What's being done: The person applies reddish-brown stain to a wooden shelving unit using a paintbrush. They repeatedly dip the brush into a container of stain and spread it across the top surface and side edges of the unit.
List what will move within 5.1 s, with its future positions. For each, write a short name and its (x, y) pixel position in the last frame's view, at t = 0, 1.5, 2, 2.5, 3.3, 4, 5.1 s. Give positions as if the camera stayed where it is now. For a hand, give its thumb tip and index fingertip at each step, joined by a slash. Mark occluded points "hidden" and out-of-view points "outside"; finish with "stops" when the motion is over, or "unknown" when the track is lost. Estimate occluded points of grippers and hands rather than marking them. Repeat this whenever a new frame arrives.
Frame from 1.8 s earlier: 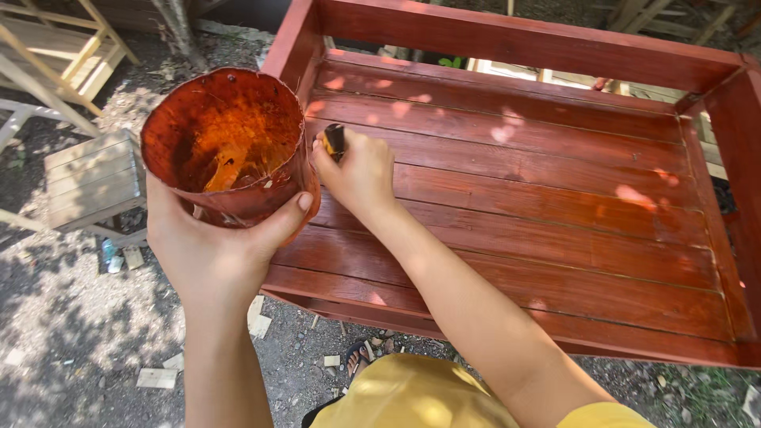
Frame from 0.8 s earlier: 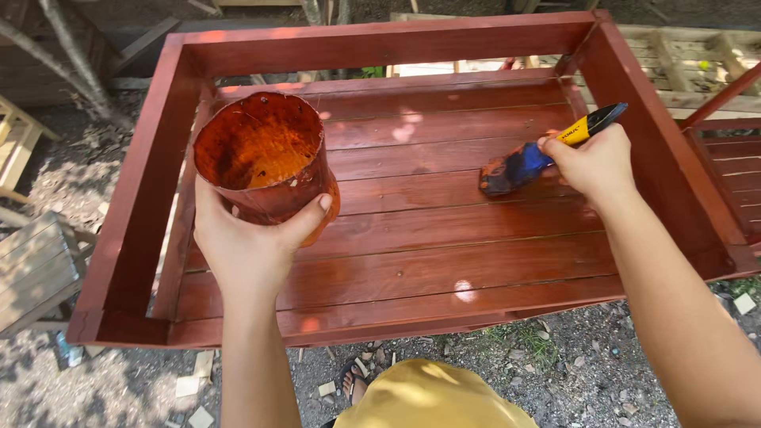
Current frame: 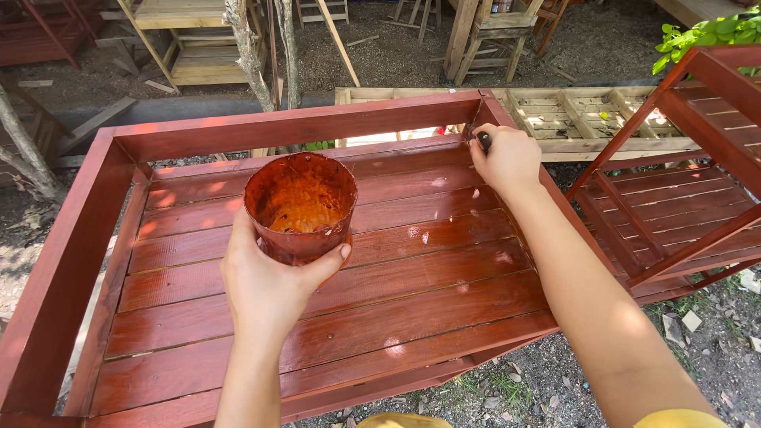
red-stained plastic cup: (301, 207) (142, 258) (5, 369) (50, 411) outside outside (8, 302)
paintbrush with yellow and black handle: (484, 143) (303, 170) (135, 190) (198, 191) outside outside outside
left hand: (345, 246)/(283, 198) (204, 286)/(113, 254) (87, 375)/outside (131, 404)/(17, 413) outside outside outside/(9, 266)
right hand: (472, 145)/(478, 139) (294, 170)/(298, 175) (115, 186)/(134, 186) (192, 168)/(192, 177) outside outside outside/(9, 296)

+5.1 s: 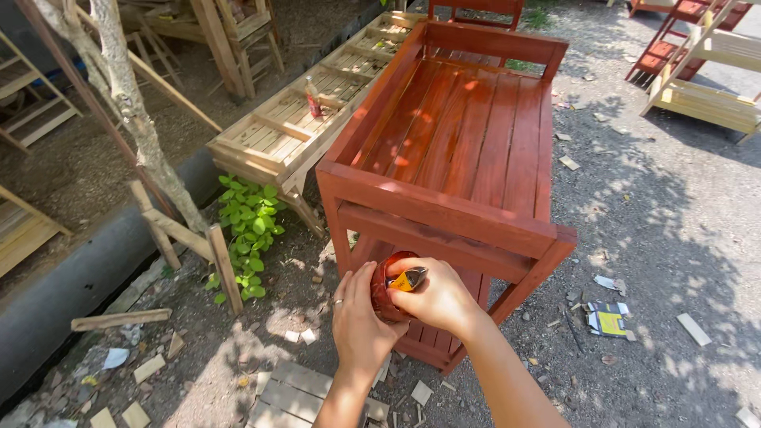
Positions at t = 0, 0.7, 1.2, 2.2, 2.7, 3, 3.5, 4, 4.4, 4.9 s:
red-stained plastic cup: (391, 289) (415, 258) (406, 254) (300, 257) (279, 250) (276, 247) (282, 249) (285, 247) (294, 254) (285, 260)
paintbrush with yellow and black handle: (404, 282) (486, 271) (477, 278) (381, 264) (331, 230) (326, 218) (322, 210) (348, 222) (334, 213) (330, 226)
left hand: (405, 319)/(371, 267) (429, 289)/(393, 237) (417, 286)/(385, 235) (315, 282)/(273, 247) (298, 275)/(252, 241) (294, 273)/(248, 239) (299, 274)/(256, 240) (304, 273)/(258, 237) (314, 281)/(265, 243) (306, 285)/(255, 249)
right hand: (391, 294)/(394, 278) (479, 272)/(483, 263) (468, 285)/(481, 276) (374, 265)/(389, 264) (326, 236)/(328, 227) (325, 227)/(325, 219) (318, 214)/(322, 206) (346, 229)/(347, 223) (332, 221)/(335, 212) (335, 232)/(332, 225)

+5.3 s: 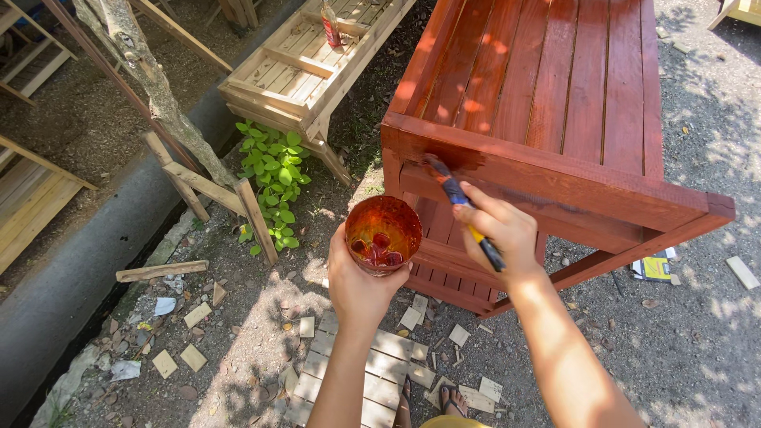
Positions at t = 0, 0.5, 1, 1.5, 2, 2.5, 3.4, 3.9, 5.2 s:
red-stained plastic cup: (383, 234) (485, 236) (522, 256) (426, 239) (477, 242) (461, 243) (416, 240) (371, 250) (356, 240)
paintbrush with yellow and black handle: (464, 210) (635, 269) (726, 337) (522, 263) (710, 329) (715, 319) (652, 278) (468, 209) (421, 187)
left hand: (406, 264)/(348, 221) (505, 275)/(457, 214) (540, 300)/(501, 227) (453, 278)/(404, 220) (501, 283)/(460, 226) (488, 284)/(441, 222) (446, 278)/(394, 222) (403, 279)/(345, 232) (390, 266)/(330, 225)
right hand: (462, 218)/(459, 211) (621, 269)/(638, 269) (703, 328)/(727, 336) (510, 273)/(518, 270) (694, 320)/(712, 325) (699, 308)/(711, 313) (638, 279)/(656, 280) (456, 213)/(460, 207) (419, 195)/(421, 191)

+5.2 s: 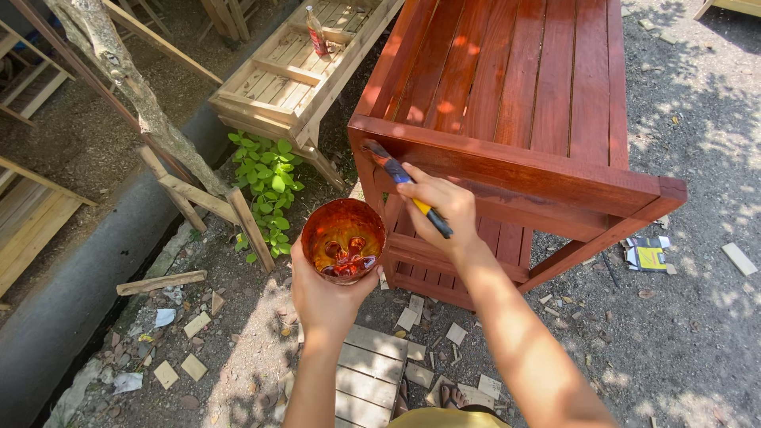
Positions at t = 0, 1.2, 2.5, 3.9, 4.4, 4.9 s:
red-stained plastic cup: (344, 240) (435, 238) (534, 270) (532, 263) (501, 256) (508, 261)
paintbrush with yellow and black handle: (407, 187) (600, 259) (633, 302) outside (692, 251) (746, 261)
left hand: (378, 264)/(317, 227) (463, 276)/(416, 221) (552, 316)/(518, 242) (549, 309)/(511, 232) (525, 300)/(484, 228) (522, 305)/(481, 231)
right hand: (405, 194)/(406, 190) (591, 262)/(603, 257) (622, 307)/(627, 298) outside (692, 267)/(690, 250) (716, 260)/(760, 250)

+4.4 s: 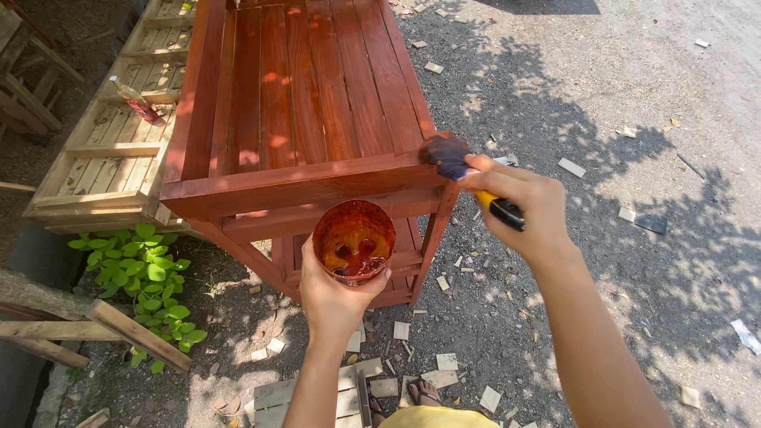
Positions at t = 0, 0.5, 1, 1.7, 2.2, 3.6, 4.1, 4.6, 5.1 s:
red-stained plastic cup: (354, 241) (365, 243) (360, 241) (322, 235) (215, 273) (353, 247) (271, 264) (242, 293) (229, 290)
paintbrush with yellow and black handle: (470, 180) (495, 174) (430, 139) (330, 121) (227, 140) (356, 242) (326, 236) (249, 234) (257, 230)
left hand: (388, 268)/(332, 224) (390, 273)/(334, 228) (385, 272)/(327, 225) (352, 262)/(283, 224) (257, 292)/(173, 268) (370, 279)/(318, 231) (300, 285)/(238, 265) (270, 309)/(214, 293) (259, 306)/(204, 289)
right hand: (477, 190)/(466, 180) (480, 180)/(498, 162) (428, 132)/(431, 128) (322, 116)/(332, 110) (222, 132)/(228, 137) (343, 253)/(351, 228) (324, 244)/(333, 231) (244, 237)/(261, 238) (248, 227)/(263, 228)

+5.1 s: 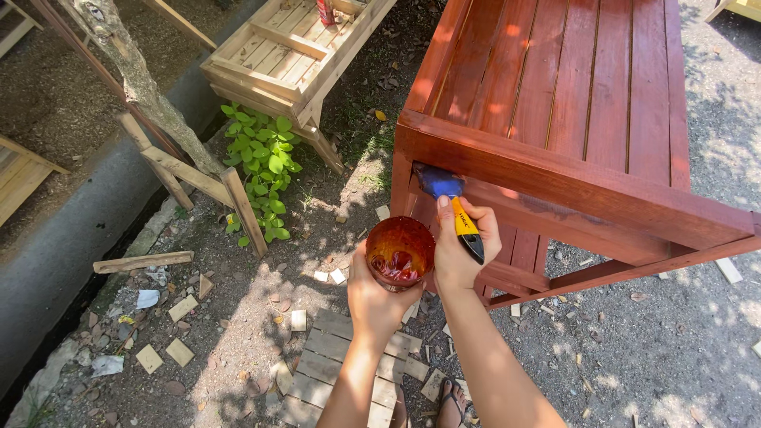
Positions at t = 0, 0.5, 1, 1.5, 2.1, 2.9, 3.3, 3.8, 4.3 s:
red-stained plastic cup: (400, 252) (390, 256) (403, 248) (404, 246) (459, 252) (481, 268) (501, 272) (519, 281) (523, 287)
paintbrush with yellow and black handle: (451, 206) (454, 211) (464, 212) (495, 228) (658, 289) (582, 288) (677, 323) (641, 304) (632, 293)
left hand: (419, 283)/(378, 240) (412, 285)/(367, 243) (425, 277)/(383, 234) (426, 279)/(379, 233) (475, 289)/(433, 231) (501, 304)/(460, 245) (523, 309)/(484, 248) (540, 320)/(500, 256) (544, 329)/(506, 263)
right hand: (446, 199)/(456, 207) (462, 205)/(465, 212) (451, 207)/(470, 217) (485, 218)/(502, 227) (650, 273)/(664, 293) (573, 285)/(591, 295) (668, 314)/(693, 333) (634, 293)/(648, 310) (625, 279)/(636, 287)

